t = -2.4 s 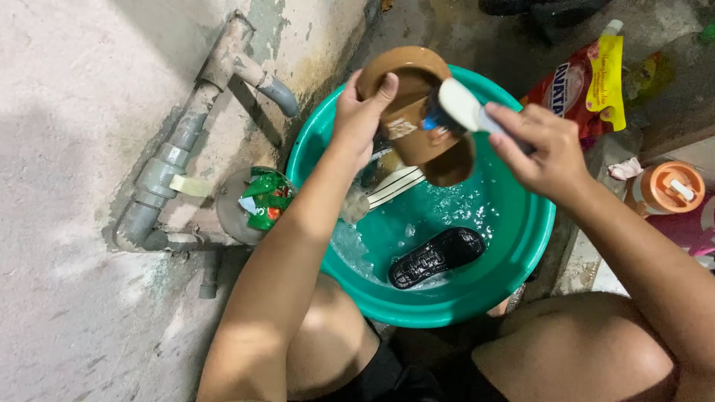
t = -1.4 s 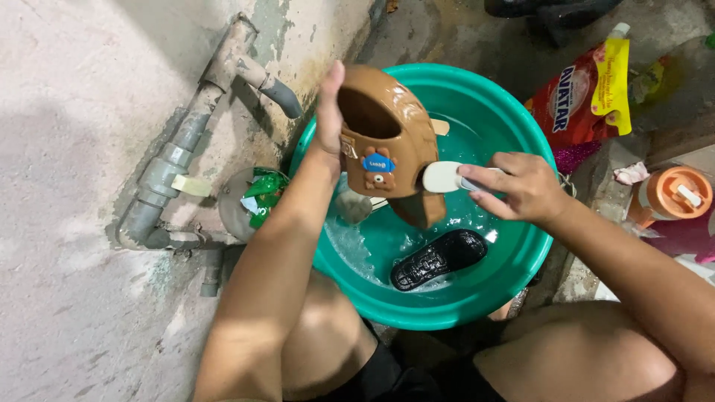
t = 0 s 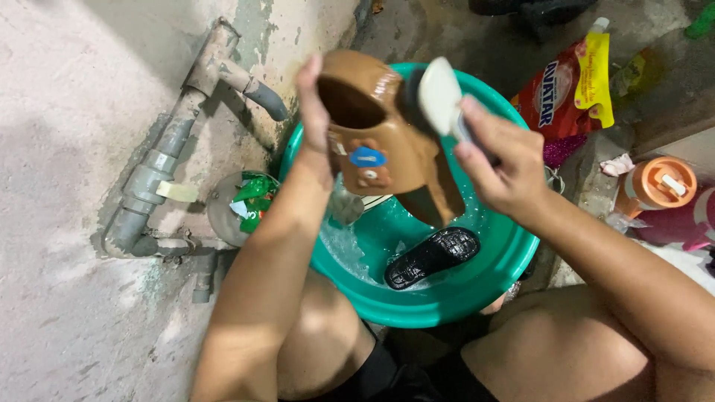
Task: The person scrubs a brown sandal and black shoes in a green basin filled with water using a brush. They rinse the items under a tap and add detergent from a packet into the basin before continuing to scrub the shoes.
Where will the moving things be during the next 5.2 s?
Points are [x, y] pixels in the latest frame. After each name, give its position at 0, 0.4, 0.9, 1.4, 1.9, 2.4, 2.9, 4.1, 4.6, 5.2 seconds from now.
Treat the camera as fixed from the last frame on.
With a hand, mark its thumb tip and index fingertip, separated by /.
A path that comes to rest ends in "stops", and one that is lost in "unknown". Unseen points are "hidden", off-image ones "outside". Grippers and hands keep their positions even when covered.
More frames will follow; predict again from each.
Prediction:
brown slide sandal: [385, 136] [322, 112] [395, 88] [446, 102] [445, 113] [441, 135] [432, 125] [408, 152] [404, 164] [410, 169]
white scrub brush with grey handle: [447, 106] [450, 167] [535, 79] [579, 90] [556, 104] [502, 127] [546, 110] [469, 139] [462, 137] [437, 150]
left hand: [328, 42]/[370, 56] [235, 57]/[285, 45] [280, 53]/[308, 59] [423, 126]/[378, 41] [436, 147]/[404, 96] [436, 155]/[446, 116] [418, 140]/[435, 96] [358, 98]/[374, 85] [390, 85]/[389, 36] [377, 84]/[410, 44]
right hand: [458, 146]/[462, 107] [452, 187]/[457, 135] [483, 121]/[502, 117] [530, 123]/[541, 115] [518, 127]/[530, 111] [481, 148]/[492, 116] [528, 151]/[542, 100] [492, 154]/[472, 128] [477, 160]/[469, 124] [454, 175]/[450, 133]

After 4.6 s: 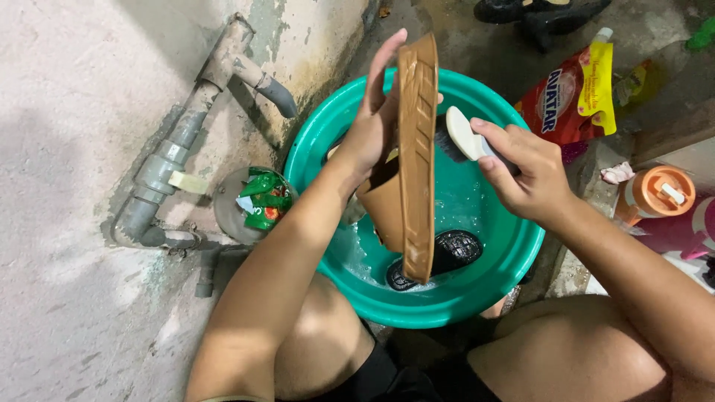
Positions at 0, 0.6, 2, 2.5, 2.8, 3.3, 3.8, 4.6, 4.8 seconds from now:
brown slide sandal: [411, 162] [418, 166] [357, 122] [404, 146] [410, 132] [441, 125] [448, 141] [607, 163] [612, 231]
white scrub brush with grey handle: [469, 137] [444, 149] [430, 182] [454, 138] [472, 123] [503, 99] [493, 111] [643, 120] [597, 172]
left hand: [401, 83]/[400, 36] [390, 81]/[421, 44] [336, 60]/[316, 20] [385, 66]/[348, 65] [389, 73]/[339, 68] [434, 121]/[432, 121] [413, 161]/[403, 154] [405, 171]/[399, 156] [410, 173]/[406, 161]
right hand: [484, 160]/[476, 125] [460, 174]/[457, 133] [448, 197]/[431, 178] [442, 187]/[465, 164] [448, 176]/[461, 143] [472, 141]/[496, 141] [465, 159]/[493, 143] [621, 162]/[675, 146] [597, 210]/[642, 202]

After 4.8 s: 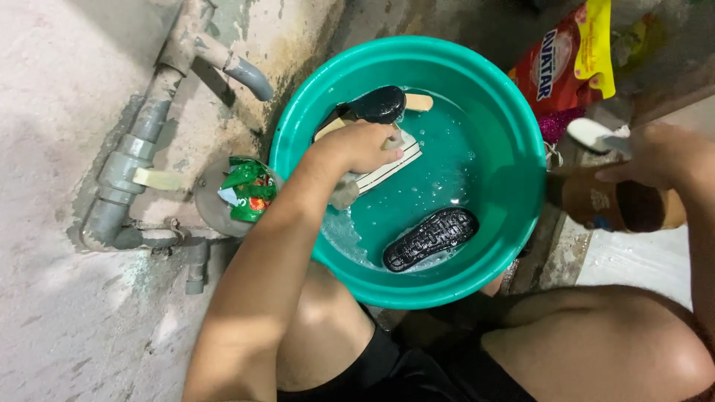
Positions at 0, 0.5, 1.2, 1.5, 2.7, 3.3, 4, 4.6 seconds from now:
brown slide sandal: [614, 199] [587, 212] [481, 140] [448, 157] [443, 147] [431, 146] [428, 148] [420, 153]
white scrub brush with grey handle: [599, 138] [587, 158] [511, 118] [453, 167] [440, 196] [451, 146] [448, 174] [434, 181]
left hand: [402, 152]/[397, 139] [406, 152]/[401, 140] [403, 154]/[398, 140] [380, 154]/[379, 143] [357, 161]/[357, 145] [388, 154]/[389, 138] stops
right hand: [599, 178]/[647, 167] [580, 193]/[612, 187] [505, 162]/[530, 142] [461, 195]/[472, 185] [448, 205]/[455, 193] [464, 158]/[470, 148] [464, 177]/[471, 174] [449, 177]/[455, 180]

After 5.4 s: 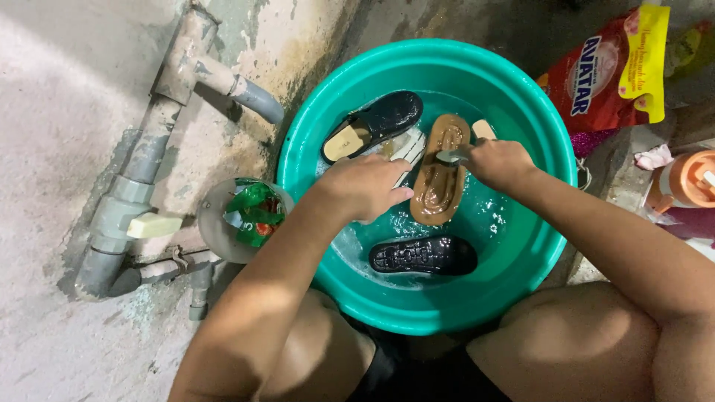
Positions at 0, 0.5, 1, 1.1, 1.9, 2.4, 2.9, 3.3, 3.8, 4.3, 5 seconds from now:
brown slide sandal: [441, 171] [433, 177] [433, 180] [433, 181] [456, 203] [454, 209] [433, 204] [418, 205] [418, 200] [427, 208] [408, 248]
white scrub brush with grey handle: [451, 157] [453, 160] [435, 172] [434, 175] [457, 149] [480, 192] [457, 202] [455, 196] [428, 181] [461, 160] [479, 214]
left hand: [407, 188]/[406, 168] [398, 191]/[400, 169] [393, 196]/[395, 173] [393, 193]/[395, 171] [400, 193]/[400, 170] [411, 193]/[411, 172] [409, 195]/[408, 172] [403, 200]/[404, 178] [402, 194]/[402, 172] [404, 199]/[403, 177] [406, 201]/[405, 178]
right hand: [473, 161]/[469, 155] [470, 168]/[473, 164] [447, 179]/[460, 172] [442, 180]/[455, 175] [469, 152]/[467, 142] [483, 181]/[482, 180] [470, 215]/[479, 211] [463, 194]/[459, 185] [450, 188]/[455, 190] [477, 174]/[483, 163] [483, 202]/[481, 202]

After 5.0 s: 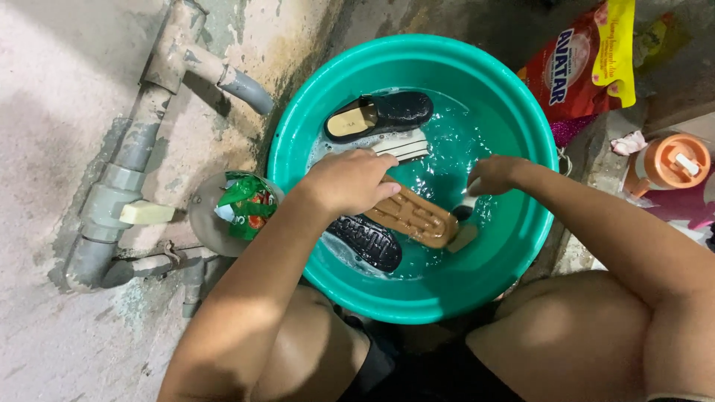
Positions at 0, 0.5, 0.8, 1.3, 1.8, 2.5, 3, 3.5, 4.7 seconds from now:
brown slide sandal: [411, 214] [411, 214] [411, 214] [375, 232] [388, 225] [374, 227] [354, 219] [376, 223] [464, 159]
white scrub brush with grey handle: [467, 201] [448, 213] [433, 212] [409, 218] [414, 203] [388, 213] [388, 206] [405, 204] [501, 139]
left hand: [395, 184]/[394, 163] [392, 184]/[391, 164] [391, 182]/[390, 161] [391, 181]/[392, 161] [390, 180]/[390, 159] [384, 181]/[386, 159] [381, 180]/[381, 160] [387, 214]/[384, 167] [390, 177]/[421, 116]
right hand: [470, 189]/[468, 190] [448, 207]/[444, 208] [446, 204]/[437, 203] [432, 210]/[419, 208] [432, 202]/[426, 196] [402, 207]/[403, 208] [401, 206]/[399, 198] [420, 204]/[407, 195] [465, 154]/[474, 140]

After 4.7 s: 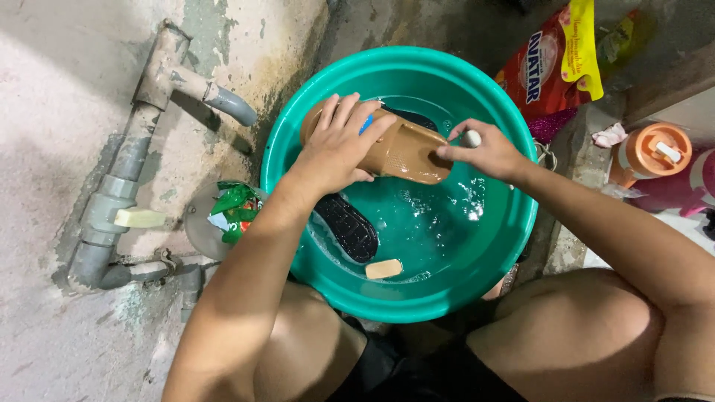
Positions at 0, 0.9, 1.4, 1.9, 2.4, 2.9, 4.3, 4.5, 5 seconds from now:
brown slide sandal: [385, 145] [378, 94] [375, 92] [379, 108] [394, 108] [431, 103] [322, 136] [307, 144] [303, 139]
white scrub brush with grey handle: [471, 138] [464, 145] [468, 141] [511, 130] [533, 121] [593, 111] [452, 131] [444, 130] [444, 127]
left hand: [367, 180]/[390, 120] [327, 132]/[302, 46] [373, 157]/[351, 124] [350, 95]/[328, 72] [365, 102]/[355, 86] [347, 82]/[354, 94] [151, 232]/[140, 196] [161, 223]/[137, 211] [152, 221]/[121, 232]
right hand: [439, 154]/[447, 141] [431, 151]/[456, 134] [436, 142]/[464, 120] [441, 157]/[457, 139] [459, 145]/[471, 128] [504, 136]/[503, 127] [393, 147]/[382, 121] [380, 148]/[373, 126] [381, 146]/[367, 124]

